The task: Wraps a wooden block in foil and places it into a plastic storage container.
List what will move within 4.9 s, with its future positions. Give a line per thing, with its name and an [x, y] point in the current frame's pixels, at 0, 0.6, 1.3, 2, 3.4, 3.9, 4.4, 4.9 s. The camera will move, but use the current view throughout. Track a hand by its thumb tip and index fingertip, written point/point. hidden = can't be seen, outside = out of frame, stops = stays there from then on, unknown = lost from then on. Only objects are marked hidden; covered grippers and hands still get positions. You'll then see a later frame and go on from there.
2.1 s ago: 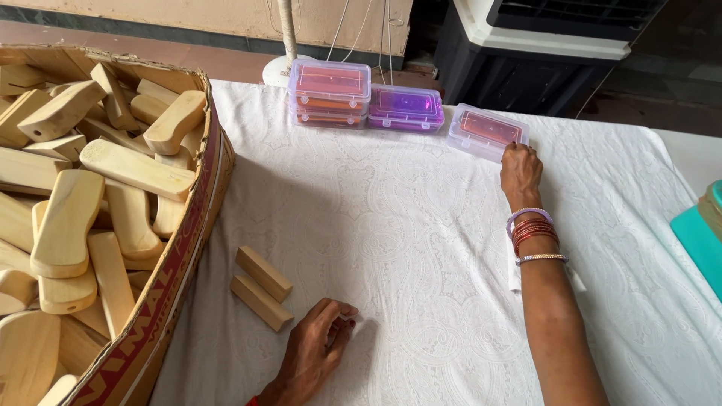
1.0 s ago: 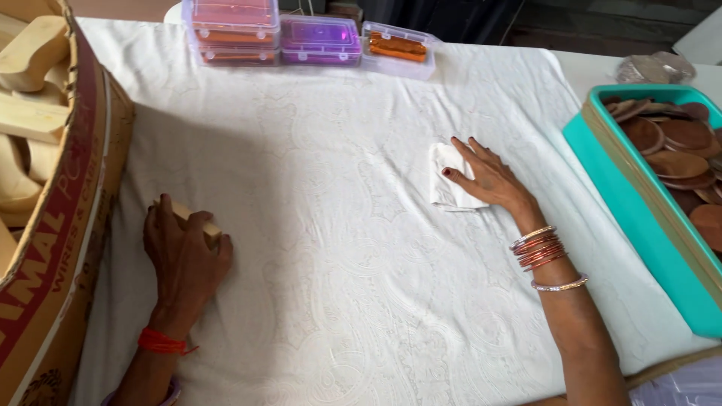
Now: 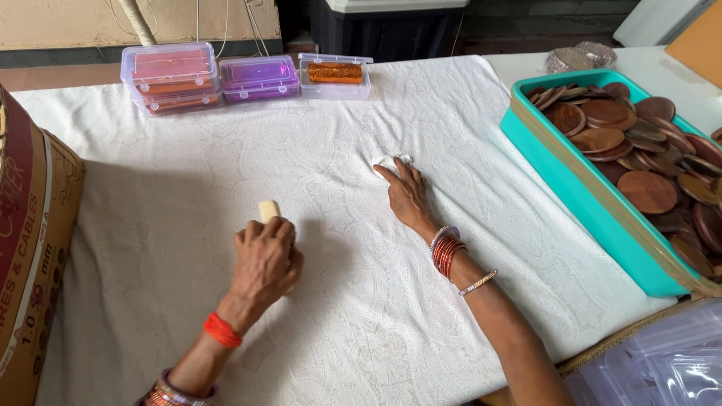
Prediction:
white wiping cloth: [391, 167] [300, 225] [300, 191] [285, 239] [297, 234] [311, 200] [322, 187] [327, 185]
pale rectangular wooden block: [271, 217] [315, 210] [299, 227] [304, 213] [303, 207] [302, 233] [308, 225] [311, 225]
left hand: [290, 251]/[284, 235] [285, 210]/[306, 194] [248, 207]/[301, 199] [246, 203]/[305, 200] [291, 211]/[297, 189] [291, 207]/[311, 193] [267, 202]/[315, 200] [299, 204]/[320, 201]
right hand: [392, 189]/[377, 167] [336, 247]/[301, 230] [328, 219]/[286, 199] [313, 257]/[272, 247] [326, 257]/[289, 243] [333, 229]/[299, 216] [343, 220]/[313, 194] [341, 217]/[316, 197]

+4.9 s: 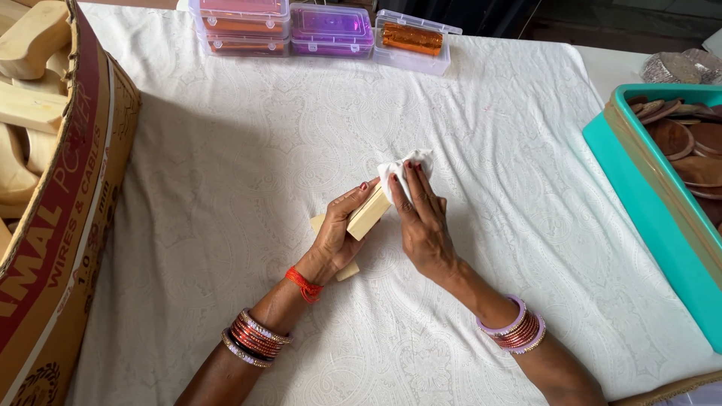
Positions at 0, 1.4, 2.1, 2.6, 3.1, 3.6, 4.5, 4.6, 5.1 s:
white wiping cloth: [404, 174] [384, 183] [362, 202] [363, 202] [388, 179] [382, 185] [384, 184] [387, 185] [374, 197]
pale rectangular wooden block: [371, 210] [364, 224] [357, 231] [357, 231] [364, 218] [362, 225] stops
left hand: [363, 185]/[381, 184] [360, 196]/[378, 184] [325, 178]/[374, 175] [341, 179]/[377, 179] [345, 179]/[376, 185] [359, 194]/[374, 182] [339, 183]/[377, 189] [347, 184]/[377, 192] [360, 196]/[378, 196]
right hand: [405, 208]/[389, 184] [400, 220]/[373, 198] [394, 231]/[358, 212] [392, 228]/[358, 216] [409, 213]/[380, 188] [397, 219]/[372, 198] [402, 218]/[372, 195] [403, 218]/[375, 193] [393, 229]/[357, 212]

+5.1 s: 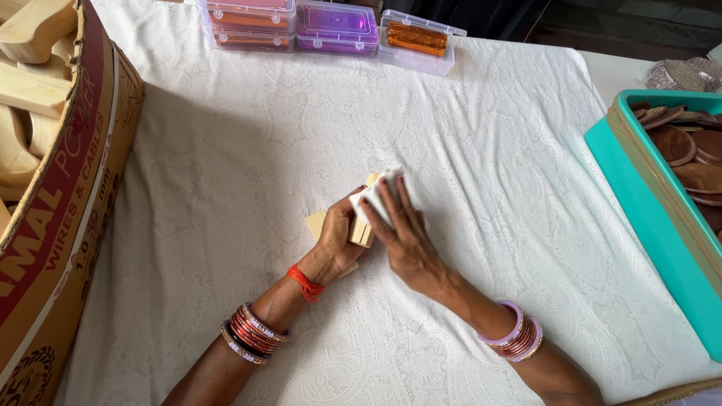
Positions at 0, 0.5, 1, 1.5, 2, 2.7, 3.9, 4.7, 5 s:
white wiping cloth: [377, 195] [356, 213] [357, 215] [370, 211] [368, 207] [396, 192] [389, 183] [360, 213] [360, 214]
pale rectangular wooden block: [364, 222] [367, 183] [363, 188] [378, 184] [381, 184] [364, 230] [357, 224] [370, 188] [372, 187]
left hand: [363, 194]/[381, 195] [359, 195]/[367, 165] [334, 176]/[369, 174] [327, 178]/[375, 176] [324, 178]/[374, 181] [372, 204]/[384, 201] [343, 184]/[375, 189] [323, 177]/[367, 185] [332, 175]/[375, 184]
right hand: [395, 228]/[360, 209] [391, 241]/[345, 222] [386, 243]/[349, 219] [387, 236]/[355, 221] [388, 237]/[353, 218] [398, 225]/[387, 198] [399, 220]/[379, 196] [387, 242]/[351, 220] [383, 246]/[355, 223]

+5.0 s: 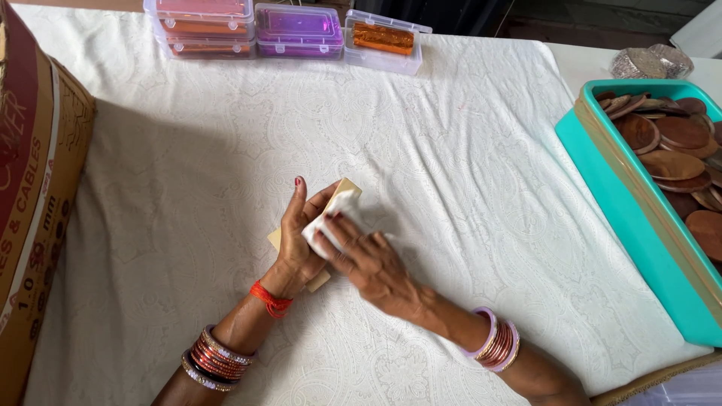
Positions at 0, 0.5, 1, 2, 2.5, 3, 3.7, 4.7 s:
white wiping cloth: [332, 223] [361, 201] [334, 225] [383, 190] [394, 192] [357, 197] [355, 198] [363, 197]
pale rectangular wooden block: [343, 194] [336, 215] [343, 192] [253, 196] stops
pale rectangular wooden block: [314, 277] [314, 277] [314, 277] [314, 277] [336, 221] [339, 241] [335, 244] [345, 242]
left hand: [299, 185]/[346, 190] [332, 199]/[344, 182] [334, 202]/[350, 185] [317, 269]/[332, 230] [345, 222]/[348, 217] [338, 216]/[355, 206] [326, 211]/[346, 210] [336, 212]/[356, 213]
right hand: [358, 254]/[326, 233] [374, 231]/[356, 209] [361, 250]/[328, 238] [399, 218]/[388, 172] [399, 213]/[395, 178] [371, 230]/[347, 209] [367, 237]/[339, 220] [375, 230]/[346, 211]

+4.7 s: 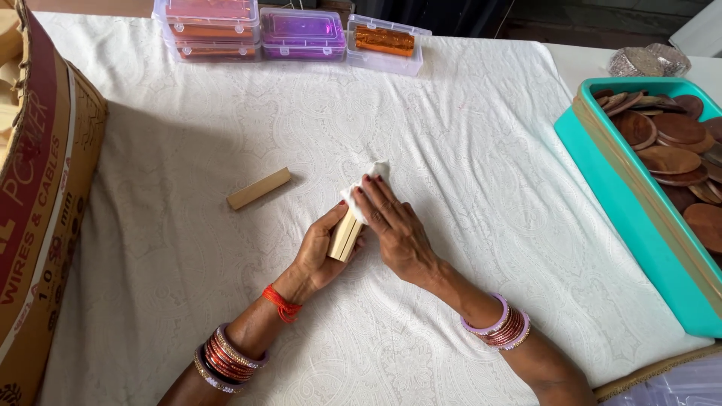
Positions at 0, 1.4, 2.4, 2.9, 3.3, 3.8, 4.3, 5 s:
white wiping cloth: [364, 189] [359, 191] [334, 234] [333, 233] [333, 228] [331, 230] [327, 229] [362, 181]
pale rectangular wooden block: [347, 233] [337, 234] [341, 203] [337, 205] [339, 200] [338, 197] [334, 194] [339, 228]
left hand: [339, 204]/[358, 206] [328, 200]/[348, 194] [305, 184]/[350, 187] [295, 185]/[347, 187] [300, 187]/[346, 191] [322, 192]/[351, 204] [323, 190]/[338, 174] [322, 186]/[361, 187]
right hand: [377, 222]/[348, 202] [377, 226]/[348, 204] [364, 252]/[325, 242] [363, 258]/[316, 253] [366, 246]/[329, 234] [354, 250]/[331, 239] [357, 251]/[321, 238] [376, 220]/[348, 200]

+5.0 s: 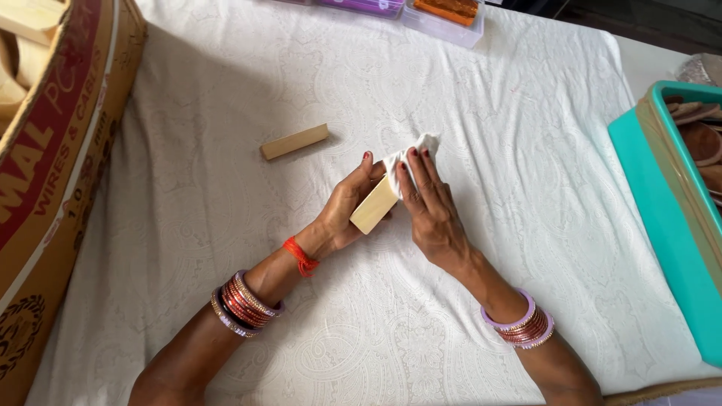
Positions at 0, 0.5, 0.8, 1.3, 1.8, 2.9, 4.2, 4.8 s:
white wiping cloth: [410, 159] [417, 163] [389, 178] [420, 162] [413, 170] [375, 204] [363, 213] [401, 171]
pale rectangular wooden block: [377, 203] [379, 207] [369, 215] [380, 204] [379, 209] [384, 172] [372, 177] [366, 209]
left hand: [367, 156]/[405, 165] [353, 153]/[401, 168] [350, 154]/[394, 164] [354, 156]/[400, 173] [351, 155]/[399, 172] [371, 168]/[388, 170] [356, 158]/[384, 160] [354, 161]/[385, 175]
right hand: [414, 202]/[393, 176] [420, 202]/[402, 173] [407, 217]/[375, 196] [425, 197]/[407, 167] [417, 206]/[399, 178] [389, 235]/[365, 219] [383, 240]/[355, 219] [403, 213]/[382, 190]

